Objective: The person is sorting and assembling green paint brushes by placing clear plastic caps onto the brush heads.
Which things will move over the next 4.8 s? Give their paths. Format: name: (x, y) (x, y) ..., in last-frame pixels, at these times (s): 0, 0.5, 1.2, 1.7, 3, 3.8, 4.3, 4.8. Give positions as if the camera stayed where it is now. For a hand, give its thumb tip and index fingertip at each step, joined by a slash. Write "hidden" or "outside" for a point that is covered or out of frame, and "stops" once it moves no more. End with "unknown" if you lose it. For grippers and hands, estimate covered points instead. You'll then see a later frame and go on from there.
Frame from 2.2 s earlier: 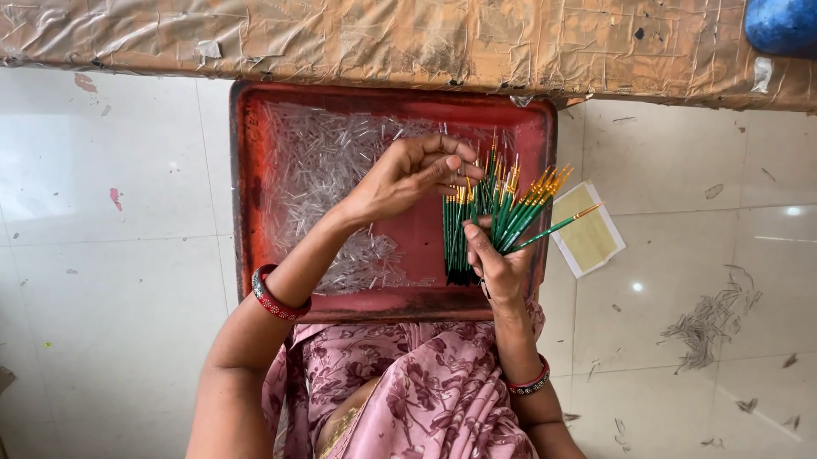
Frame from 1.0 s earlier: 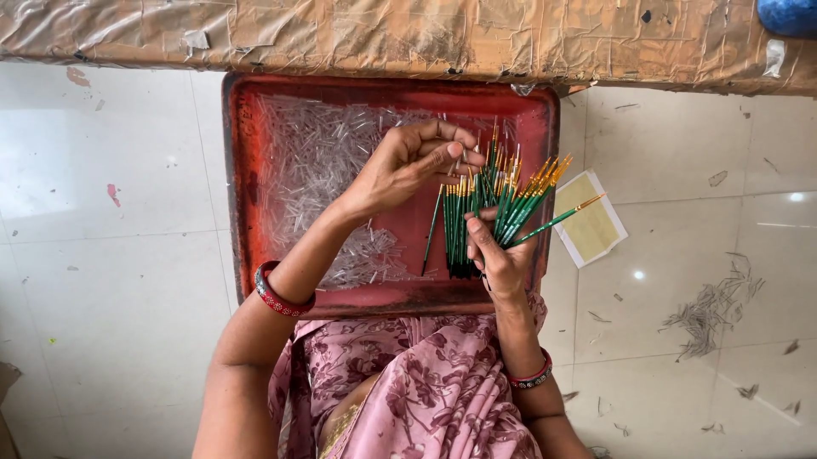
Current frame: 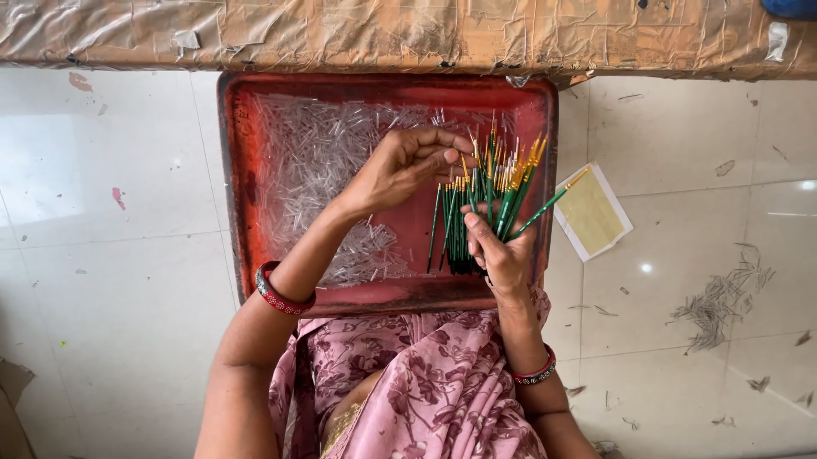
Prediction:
bunch of green paint brushes: (513, 201) (513, 205) (442, 200) (471, 194) (508, 203) (498, 190) (506, 209) (496, 185)
left hand: (451, 156)/(466, 147) (457, 156)/(468, 154) (345, 139)/(343, 132) (349, 178)/(352, 173) (444, 141)/(463, 137) (437, 168)/(444, 157) (443, 140)/(462, 136) (427, 160)/(434, 134)
right hand: (474, 215)/(470, 208) (472, 218)/(470, 210) (439, 212)/(434, 211) (461, 206)/(466, 202) (479, 215)/(465, 219) (482, 202)/(470, 192) (471, 221)/(470, 214) (480, 197)/(478, 184)

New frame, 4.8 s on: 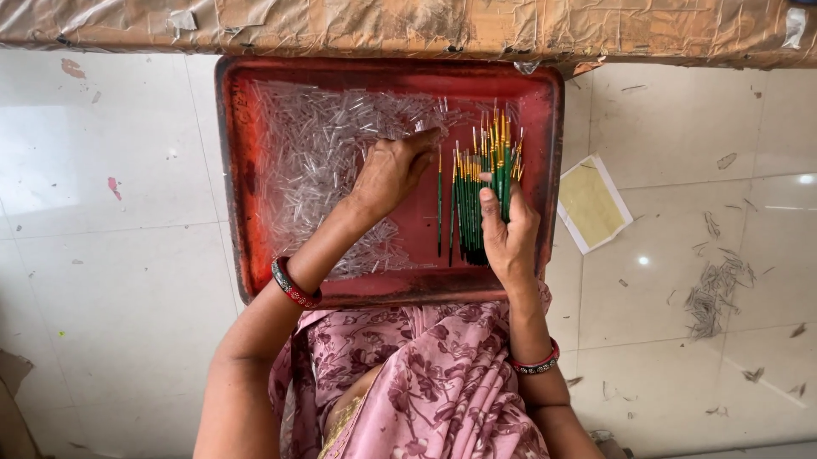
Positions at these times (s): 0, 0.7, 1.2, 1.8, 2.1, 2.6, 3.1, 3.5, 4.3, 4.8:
bunch of green paint brushes: (500, 179) (507, 202) (482, 185) (506, 199) (506, 195) (508, 178) (502, 196) (497, 192) (462, 200) (481, 193)
left hand: (430, 153)/(437, 126) (448, 135)/(467, 129) (444, 140)/(448, 128) (458, 156)/(474, 146) (463, 170)/(476, 166) (443, 163)/(437, 153) (457, 152)/(472, 148) (465, 168)/(459, 169) (368, 141)/(367, 141) (380, 149)/(380, 150)
right hand: (485, 191)/(483, 177) (473, 213)/(472, 210) (465, 194)/(467, 184) (472, 209)/(471, 212) (473, 206)/(472, 208) (495, 189)/(482, 177) (468, 208)/(469, 209) (469, 204)/(462, 206) (465, 217)/(447, 219) (476, 205)/(459, 211)

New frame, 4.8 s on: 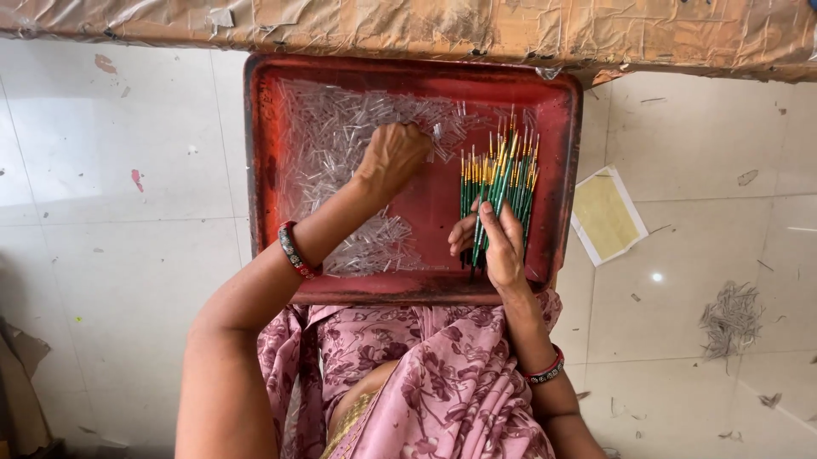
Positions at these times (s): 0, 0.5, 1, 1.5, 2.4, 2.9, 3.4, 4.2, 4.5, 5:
bunch of green paint brushes: (495, 194) (521, 179) (517, 199) (493, 189) (523, 209) (521, 203) (519, 206) (546, 187) (513, 189) (491, 185)
thin green paint brush: hidden hidden (488, 201) (450, 210) stops
left hand: (397, 148)/(396, 149) (432, 155)/(439, 142) (467, 136)/(486, 132) (452, 145)/(463, 121) (475, 148)/(489, 146) (458, 152)/(458, 129) (468, 131)/(486, 128) (432, 123)/(432, 122) (413, 136)/(421, 130) (392, 136)/(401, 132)
right hand: (489, 206)/(473, 210) (516, 192)/(496, 188) (487, 211)/(487, 207) (479, 194)/(482, 180) (480, 211)/(472, 211) (492, 198)/(482, 187) (488, 206)/(471, 212) (522, 179)/(526, 168) (498, 190)/(515, 166) (489, 196)/(479, 178)

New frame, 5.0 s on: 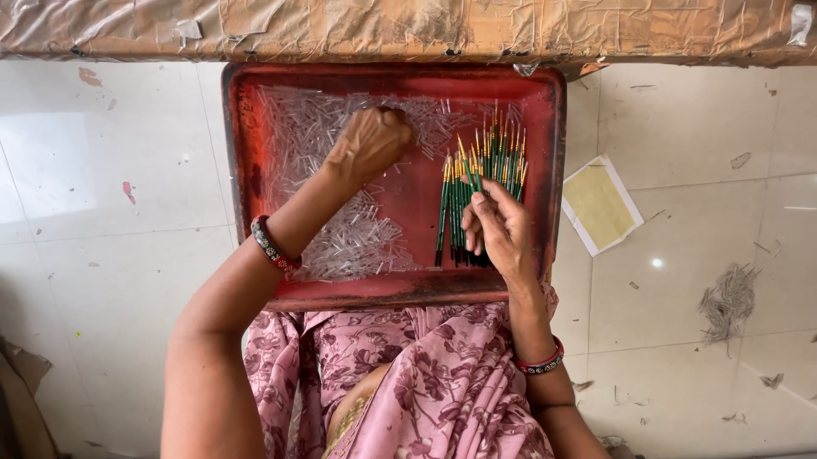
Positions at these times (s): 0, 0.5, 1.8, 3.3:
bunch of green paint brushes: (476, 185) (487, 201) (471, 199) hidden
left hand: (377, 139)/(387, 134) (439, 153)/(448, 141) (455, 156)/(468, 148) (458, 208)/(433, 196)
right hand: (475, 196)/(464, 178) (474, 204)/(462, 197) (472, 205)/(460, 203) (480, 181)/(481, 169)

